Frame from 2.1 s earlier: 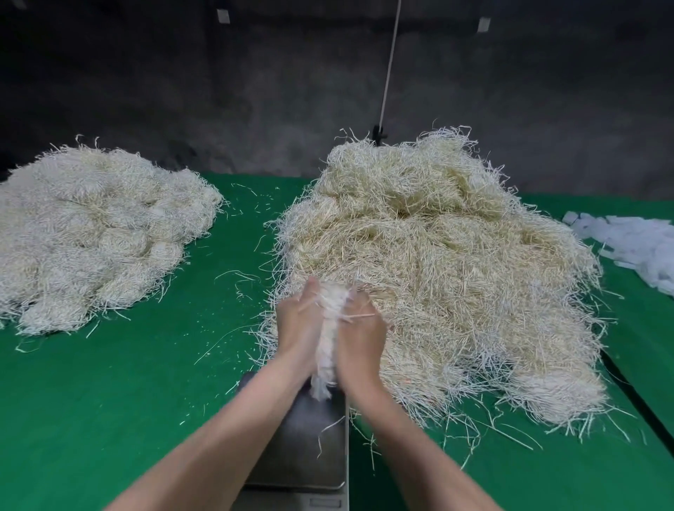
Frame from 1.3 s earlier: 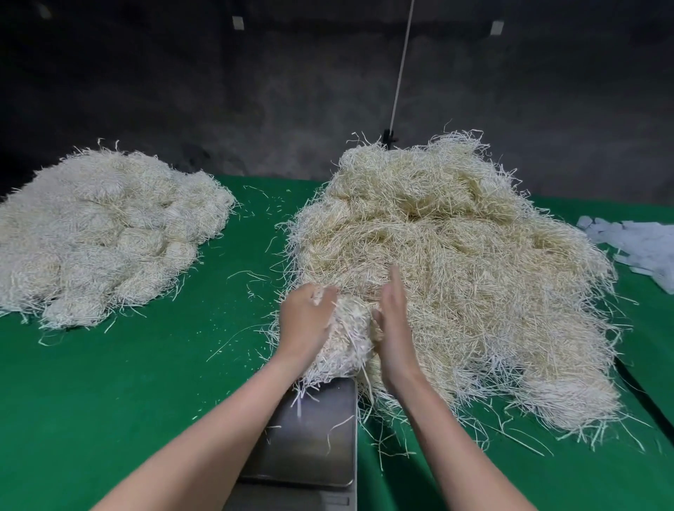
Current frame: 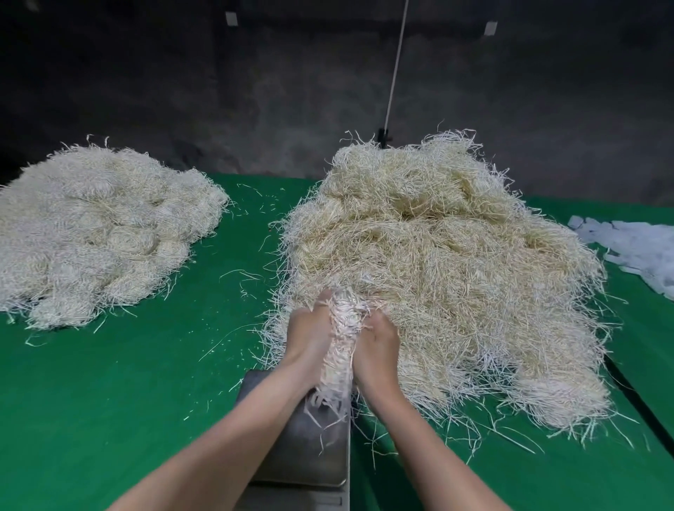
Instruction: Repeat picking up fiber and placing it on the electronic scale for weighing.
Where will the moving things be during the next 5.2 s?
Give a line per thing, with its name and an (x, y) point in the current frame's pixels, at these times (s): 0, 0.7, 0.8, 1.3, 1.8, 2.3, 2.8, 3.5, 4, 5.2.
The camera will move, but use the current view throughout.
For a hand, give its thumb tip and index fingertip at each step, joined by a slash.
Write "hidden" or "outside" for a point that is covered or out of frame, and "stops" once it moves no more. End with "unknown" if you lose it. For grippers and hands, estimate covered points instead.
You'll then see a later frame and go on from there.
pale fiber bundle: (341, 346) (356, 301) (336, 305) (359, 326) (338, 346) (362, 294) (352, 337) (342, 345) (359, 344) (347, 334)
left hand: (324, 293)/(333, 315) (339, 285)/(321, 287) (316, 259)/(329, 289) (345, 309)/(349, 324) (330, 278)/(362, 296) (349, 291)/(309, 279) (339, 297)/(352, 309) (336, 280)/(351, 297) (338, 321)/(346, 332) (324, 271)/(343, 286)
right hand: (366, 317)/(352, 324) (386, 269)/(378, 270) (344, 287)/(337, 294) (363, 303)/(358, 308) (331, 286)/(327, 288) (384, 269)/(395, 269) (360, 279)/(347, 300) (351, 279)/(346, 283) (373, 298)/(360, 314) (353, 279)/(347, 261)

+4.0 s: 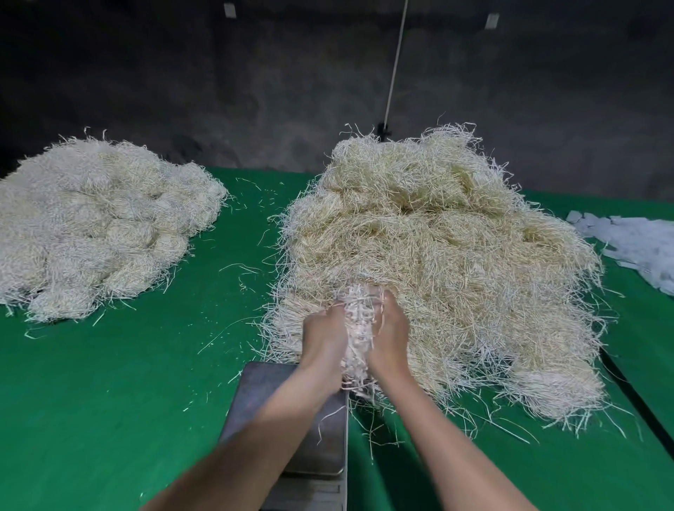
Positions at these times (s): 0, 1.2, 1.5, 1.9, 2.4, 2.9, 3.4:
pale fiber bundle: (358, 335) (346, 326) (334, 334) (362, 338) (352, 319) (317, 346) (278, 339)
left hand: (337, 313)/(345, 324) (323, 263)/(342, 279) (318, 274)/(325, 292) (267, 285)/(290, 298) (330, 275)/(344, 286) (304, 281)/(305, 290) (237, 305)/(260, 319)
right hand: (371, 290)/(358, 306) (352, 271)/(346, 253) (336, 271)/(337, 253) (354, 306)/(374, 285) (362, 268)/(359, 276) (329, 293)/(334, 292) (289, 309)/(298, 296)

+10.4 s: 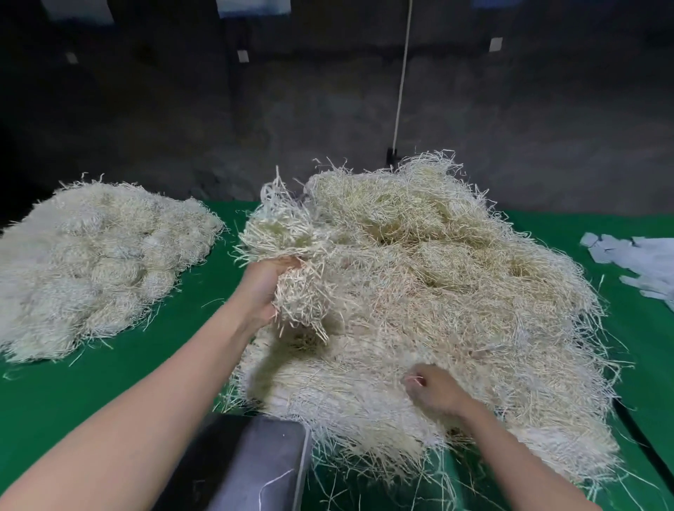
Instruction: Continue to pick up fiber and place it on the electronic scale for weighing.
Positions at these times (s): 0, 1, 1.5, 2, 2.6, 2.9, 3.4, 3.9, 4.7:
pale fiber bundle: (290, 263) (204, 404) (224, 462) (209, 470) (205, 473) (205, 473) (205, 473) (205, 473) (201, 395)
left hand: (299, 271)/(306, 254) (188, 351)/(194, 336) (214, 442)/(221, 408) (173, 423)/(185, 409) (167, 395)/(177, 397) (170, 399)/(176, 403) (176, 399)/(184, 400) (178, 398)/(186, 396) (219, 339)/(243, 351)
right hand: (403, 382)/(400, 381) (240, 356)/(297, 332) (256, 451)/(282, 412) (254, 468)/(274, 420) (287, 426)/(288, 403) (289, 425)/(287, 405) (288, 428)/(286, 412) (273, 431)/(282, 401) (179, 431)/(191, 354)

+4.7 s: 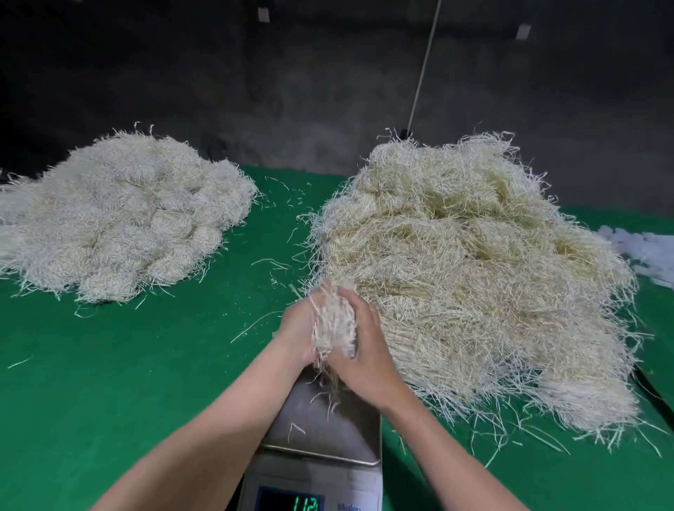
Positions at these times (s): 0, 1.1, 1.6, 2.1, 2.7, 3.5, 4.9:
pale fiber bundle: (333, 325) (373, 291) (382, 309) (398, 320) (384, 332) (403, 311) (409, 312)
left hand: (336, 281)/(347, 295) (365, 265)/(379, 281) (374, 286)/(384, 294) (394, 288)/(402, 303) (377, 290)/(389, 297) (382, 284)/(398, 304) (399, 277)/(394, 279)
right hand: (316, 352)/(332, 288) (375, 290)/(369, 299) (398, 302)/(385, 299) (394, 269)/(387, 266) (401, 280)/(385, 296) (434, 270)/(423, 276) (435, 256)/(422, 264)

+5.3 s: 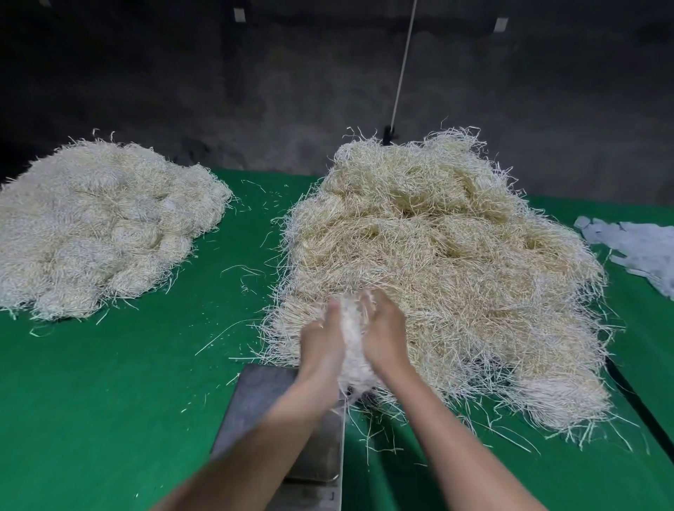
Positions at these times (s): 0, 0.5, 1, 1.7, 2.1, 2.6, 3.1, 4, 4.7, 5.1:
pale fiber bundle: (354, 346) (326, 328) (335, 350) (328, 307) (339, 311) (357, 339) (362, 301) (338, 331) (339, 313) (342, 305)
left hand: (330, 299)/(342, 321) (326, 307)/(334, 315) (337, 278)/(344, 289) (298, 265)/(307, 290) (332, 272)/(341, 285) (352, 291)/(357, 305) (365, 289)/(320, 269) (308, 287)/(310, 311) (327, 264)/(356, 287) (324, 256)/(333, 281)
right hand: (360, 290)/(351, 304) (341, 311)/(329, 336) (339, 283)/(337, 262) (355, 304)/(352, 304) (342, 284)/(338, 310) (371, 285)/(368, 307) (381, 262)/(397, 262) (358, 281)/(360, 280) (353, 268)/(342, 285) (357, 259)/(357, 292)

